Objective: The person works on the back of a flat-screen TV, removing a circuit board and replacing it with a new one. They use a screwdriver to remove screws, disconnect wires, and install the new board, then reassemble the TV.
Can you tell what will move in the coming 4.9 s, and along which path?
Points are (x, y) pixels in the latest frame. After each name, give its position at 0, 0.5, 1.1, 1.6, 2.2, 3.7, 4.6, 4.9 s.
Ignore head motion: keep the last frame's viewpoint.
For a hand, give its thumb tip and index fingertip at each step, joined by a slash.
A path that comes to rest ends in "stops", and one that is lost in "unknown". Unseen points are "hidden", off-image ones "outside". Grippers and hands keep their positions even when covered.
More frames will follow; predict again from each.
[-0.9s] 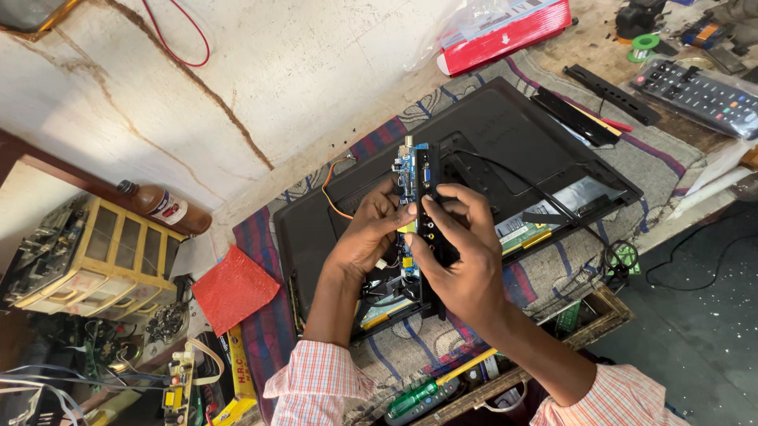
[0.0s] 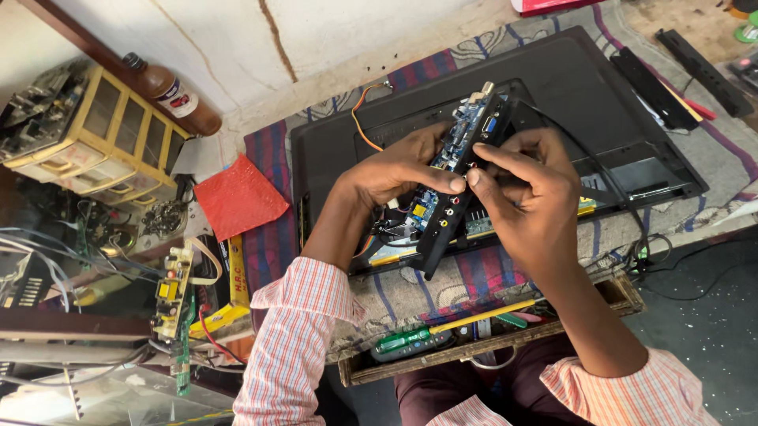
blue circuit board: (450, 154) (432, 172) (432, 174) (465, 162) (452, 170) (458, 164) (457, 176) (450, 181)
black plastic port cover strip: (462, 189) (438, 210) (435, 208) (462, 190) (452, 198) (463, 190) (464, 203) (456, 206)
left hand: (456, 184)/(471, 131) (435, 210)/(463, 153) (420, 210)/(465, 149) (416, 216)/(445, 108) (411, 212)/(424, 149) (437, 207)/(444, 146) (427, 225)/(433, 163) (414, 218)/(431, 169)
right hand: (473, 171)/(478, 146) (465, 196)/(494, 129) (479, 195)/(464, 146) (490, 187)/(492, 139) (507, 202)/(482, 123) outside/(728, 206) (707, 164)/(700, 162) (690, 156)/(687, 159)

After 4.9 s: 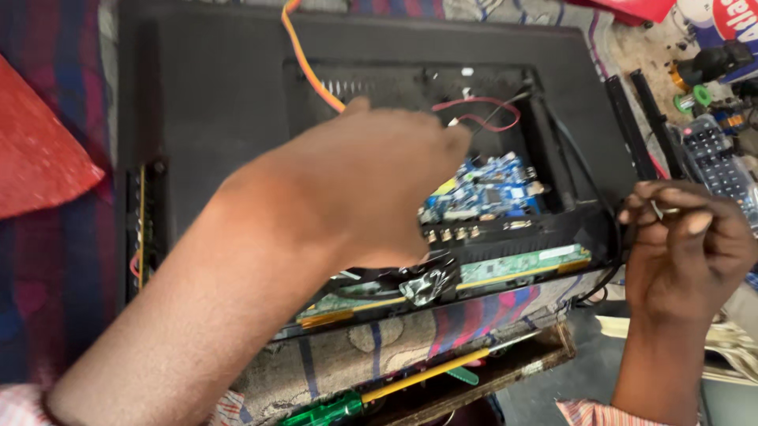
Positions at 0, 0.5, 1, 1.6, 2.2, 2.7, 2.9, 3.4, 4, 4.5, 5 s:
blue circuit board: (471, 193) (496, 195) (485, 175) (484, 162) (468, 160) (463, 170) (463, 168) (456, 178) (459, 182) (457, 175) (459, 170)
black plastic port cover strip: (474, 233) (492, 236) (483, 220) (473, 200) (454, 200) (459, 208) (453, 200) (427, 240) (413, 330) (406, 307) (409, 308)
left hand: (399, 232)/(437, 160) (427, 237)/(444, 190) (418, 236)/(452, 137) (428, 223)/(466, 119) (410, 221)/(448, 128) (409, 233)/(454, 123) (426, 222)/(442, 123) (420, 178)/(436, 130) (410, 241)/(452, 133) (417, 226)/(448, 129) (427, 225)/(450, 128)
right hand: (690, 229)/(665, 222) (695, 213)/(670, 215) (674, 204)/(643, 200) (665, 212)/(622, 197) (653, 213)/(621, 195) (509, 228)/(505, 191) (502, 229)/(500, 203) (483, 257)/(490, 235) (477, 317)/(475, 305) (463, 313)/(463, 293) (463, 311)/(459, 290)

